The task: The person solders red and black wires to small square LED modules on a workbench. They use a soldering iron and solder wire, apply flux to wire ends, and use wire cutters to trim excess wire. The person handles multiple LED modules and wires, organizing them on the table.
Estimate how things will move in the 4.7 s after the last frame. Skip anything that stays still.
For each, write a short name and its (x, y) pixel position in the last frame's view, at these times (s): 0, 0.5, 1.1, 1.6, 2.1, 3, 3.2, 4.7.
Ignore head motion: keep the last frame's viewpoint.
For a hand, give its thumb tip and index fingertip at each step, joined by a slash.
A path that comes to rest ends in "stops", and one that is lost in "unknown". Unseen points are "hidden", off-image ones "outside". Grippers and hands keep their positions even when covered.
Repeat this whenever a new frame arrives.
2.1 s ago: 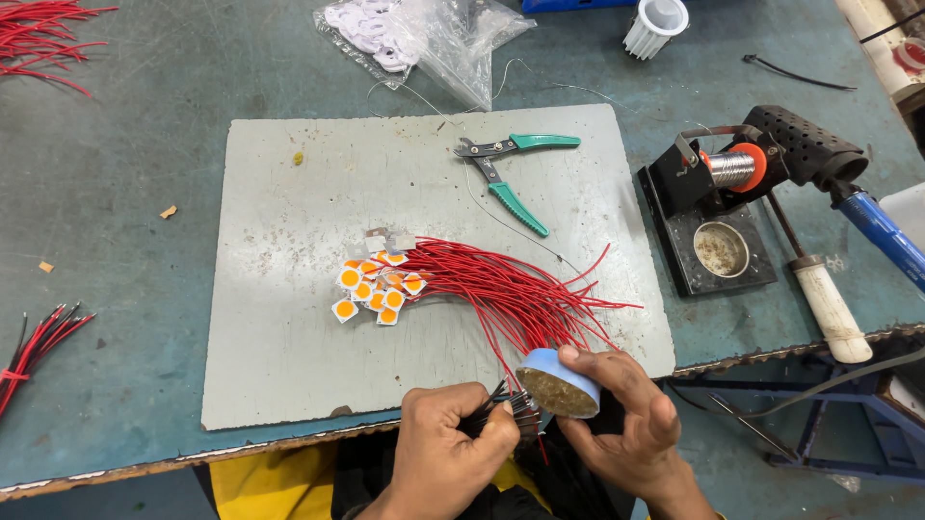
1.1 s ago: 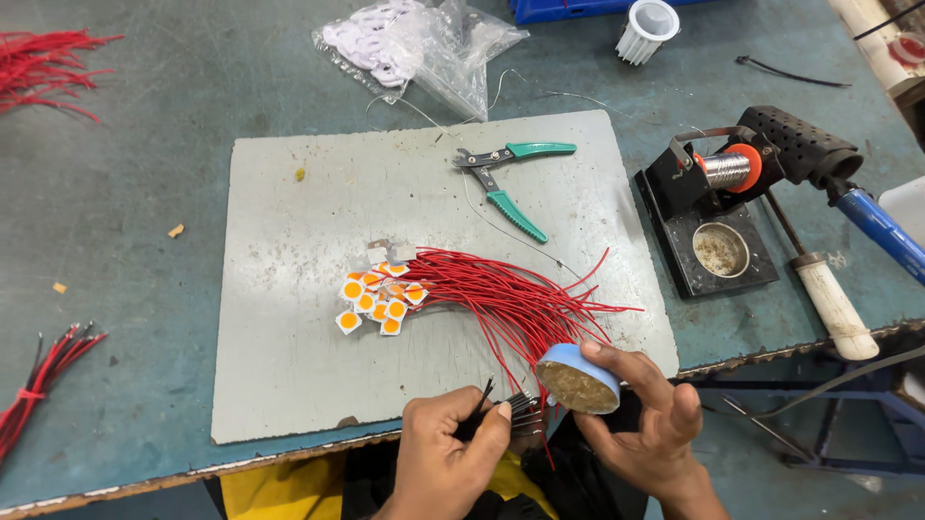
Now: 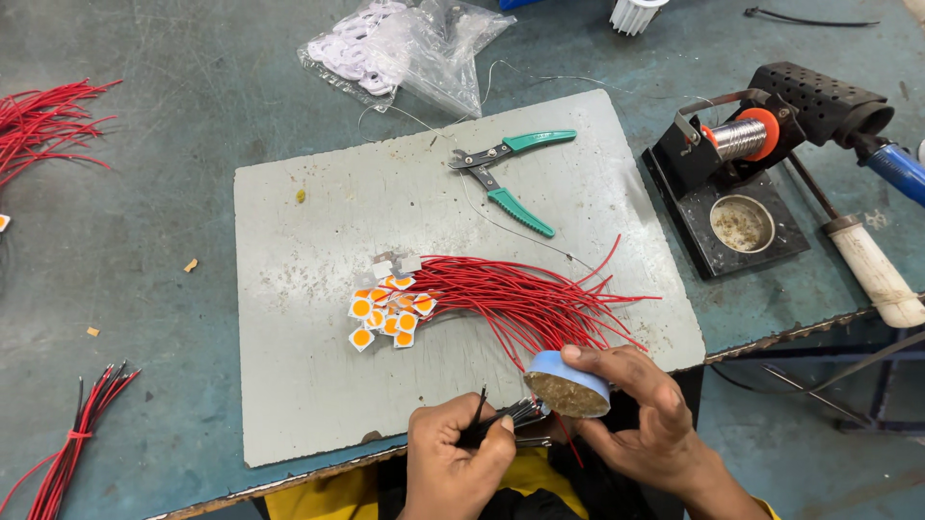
round blue flux tin: (567, 386) (573, 384) (570, 397) (564, 399) (579, 391) (595, 384) (594, 396) (615, 384)
bundle of black wires: (486, 426) (484, 421) (493, 421) (493, 422) (496, 424) (491, 425) (496, 427) (504, 437)
left hand: (505, 423)/(493, 444) (507, 415)/(500, 441) (519, 419)/(505, 444) (517, 421)/(503, 445) (517, 422)/(499, 447) (512, 427)/(498, 451) (507, 428)/(501, 447) (528, 439)/(506, 460)
right hand: (564, 409)/(669, 392) (568, 406)/(673, 394) (561, 420)/(672, 413) (561, 415)/(661, 420) (572, 407)/(681, 418) (591, 400)/(709, 392) (594, 415)/(717, 378) (615, 422)/(744, 325)

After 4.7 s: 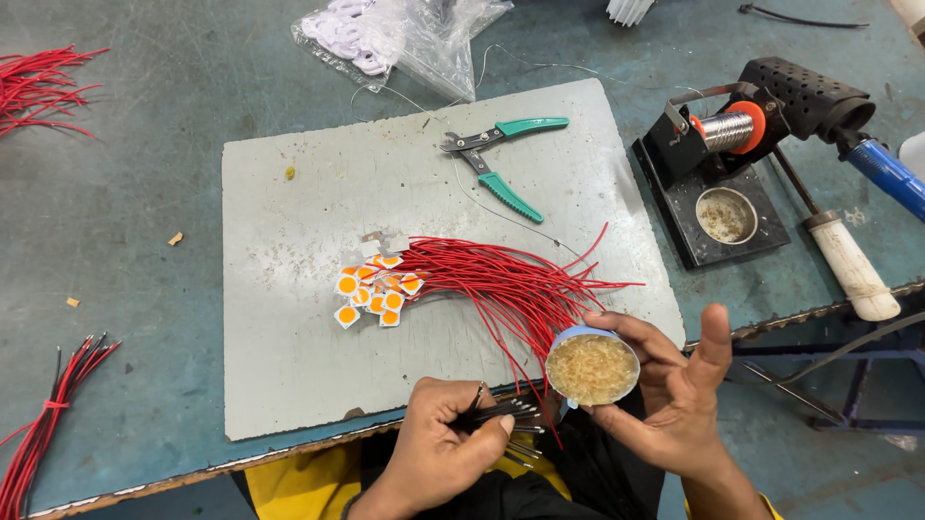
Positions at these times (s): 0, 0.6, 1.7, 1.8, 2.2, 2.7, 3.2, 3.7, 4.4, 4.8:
round blue flux tin: (593, 367) (587, 368) (585, 368) (586, 369) (584, 383) (574, 386) (577, 374) (566, 386) (590, 370) (585, 368)
bundle of black wires: (481, 417) (478, 417) (489, 407) (488, 407) (496, 405) (496, 389) (493, 389) (495, 389) (482, 400) (477, 404)
left hand: (505, 419)/(483, 440) (509, 418)/(484, 436) (514, 423)/(511, 424) (517, 424)/(512, 426) (521, 413)/(504, 424) (522, 398)/(508, 414) (520, 397)/(511, 412) (524, 396)/(511, 413) (514, 402)/(498, 417) (510, 406)/(503, 422)
right hand: (591, 406)/(718, 310) (586, 405)/(709, 314) (585, 398)/(704, 341) (586, 401)/(708, 343) (583, 411)/(708, 371) (577, 408)/(691, 380) (578, 394)/(692, 373) (567, 407)/(676, 394) (589, 392)/(721, 364) (585, 404)/(718, 339)

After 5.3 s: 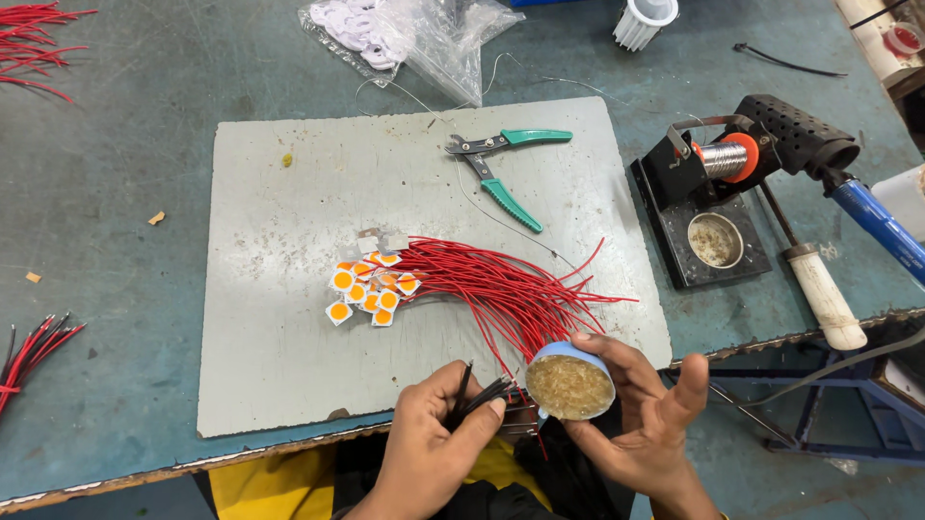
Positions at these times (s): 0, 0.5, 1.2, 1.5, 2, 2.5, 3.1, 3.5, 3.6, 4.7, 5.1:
round blue flux tin: (569, 383) (551, 395) (575, 368) (572, 377) (557, 391) (579, 374) (574, 382) (567, 386) (567, 386) (560, 394) (558, 396)
left hand: (499, 407)/(481, 419) (503, 402)/(478, 421) (501, 396)/(486, 411) (499, 400)/(479, 424) (507, 397)/(493, 418) (507, 398)/(499, 401) (502, 407)/(496, 415) (500, 408)/(490, 418) (500, 408)/(486, 422) (501, 403)/(489, 413) (503, 396)/(492, 408)
right hand: (565, 418)/(699, 358) (550, 424)/(673, 384) (570, 398)/(697, 353) (566, 407)/(697, 370) (556, 420)/(679, 385) (574, 400)/(706, 366) (567, 407)/(698, 373) (558, 411)/(684, 376) (559, 411)/(684, 376) (555, 424)/(672, 387) (556, 421)/(672, 390)

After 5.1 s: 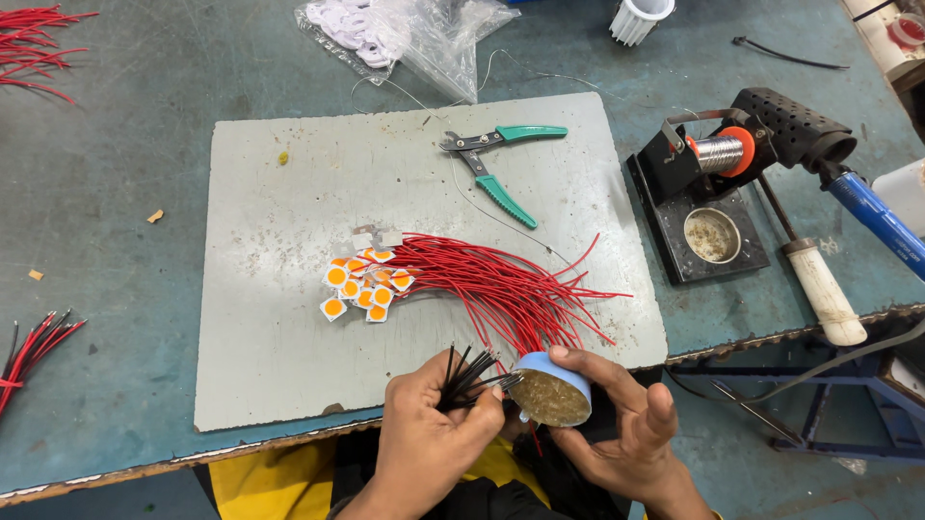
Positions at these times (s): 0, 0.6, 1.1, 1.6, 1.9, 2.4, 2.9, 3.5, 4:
round blue flux tin: (549, 391) (545, 391) (555, 386) (571, 375) (559, 383) (550, 391) (556, 384) (552, 386) (607, 300)
left hand: (494, 392)/(483, 404) (496, 393)/(491, 400) (501, 392)/(494, 401) (508, 393)/(500, 395) (507, 393)/(503, 395) (511, 394)/(505, 397) (502, 395)/(486, 410) (499, 399)/(481, 414) (223, 361)/(210, 377)
right hand: (549, 417)/(660, 385) (546, 415)/(649, 391) (552, 411)/(656, 386) (565, 400)/(682, 367) (556, 408)/(667, 378) (547, 413)/(656, 398) (553, 407)/(662, 386) (551, 412)/(654, 388) (592, 336)/(729, 255)

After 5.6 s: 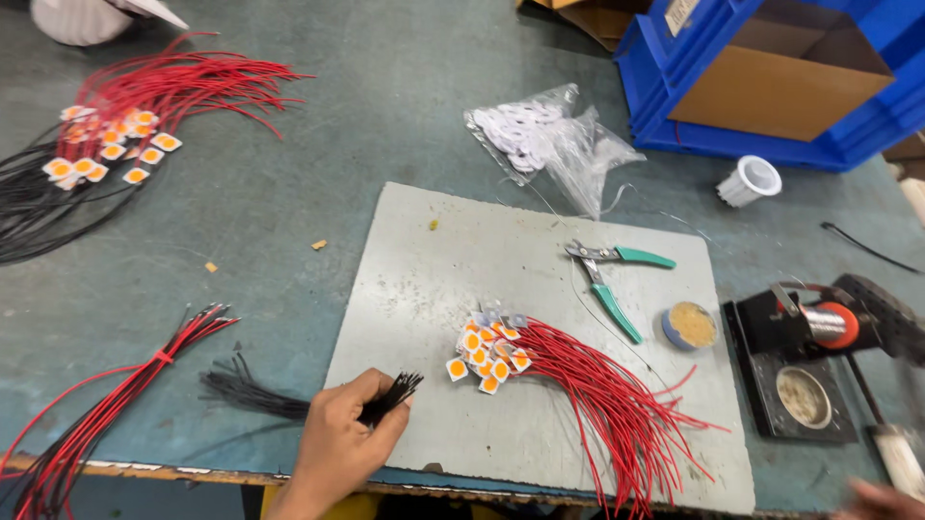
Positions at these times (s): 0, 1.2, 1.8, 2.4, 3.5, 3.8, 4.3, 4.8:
bundle of black wires: (305, 409) (347, 439) (347, 453) (353, 448) (354, 448) (322, 449) (412, 500) hidden
blue-handled soldering iron: hidden (538, 409) (504, 419) (516, 423) (743, 419) (860, 455) (861, 489) (824, 424)
square LED module with red wire: hidden (494, 412) (465, 426) (465, 430) (467, 434) (451, 443) (423, 455) (425, 454)
left hand: (401, 405)/(391, 400) (443, 490)/(435, 461) (441, 500)/(430, 474) (443, 474)/(433, 471) (448, 479)/(433, 467) (426, 474)/(411, 477) (420, 463)/(408, 468) (427, 461)/(415, 461)
right hand: (909, 472)/outside (518, 435)/(524, 423) (489, 439)/(486, 430) (511, 461)/(495, 443) (763, 399)/(747, 405) (893, 443)/(876, 453) (868, 464)/(869, 478) (839, 402)/(839, 419)

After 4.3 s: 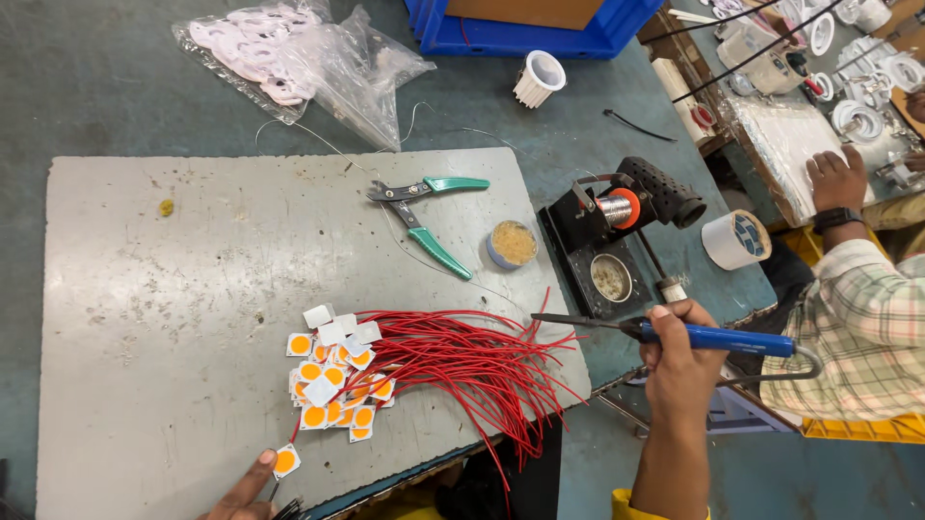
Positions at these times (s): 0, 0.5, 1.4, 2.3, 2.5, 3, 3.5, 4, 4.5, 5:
bundle of black wires: (288, 511) hidden hidden (135, 513) (164, 516) (175, 508) (180, 505) stops
blue-handled soldering iron: (658, 331) (629, 288) (647, 309) (630, 304) (566, 338) (466, 398) stops
square LED module with red wire: (285, 461) (287, 460) (285, 460) (315, 436) (311, 431) stops
left hand: (285, 469)/(271, 482) (293, 463)/(278, 470) (293, 469)/(278, 466) (301, 493)/(286, 477) (301, 499)/(286, 490) (301, 490)/(290, 484) (304, 484)/(293, 478) stops
right hand: (660, 311)/(662, 322) (636, 268)/(638, 282) (649, 289)/(652, 303) (653, 282)/(636, 290) (580, 327)/(571, 333) (445, 406)/(448, 390) (439, 427)/(445, 405) (448, 417)/(452, 397) (439, 415)/(443, 398) (446, 415)/(452, 398)

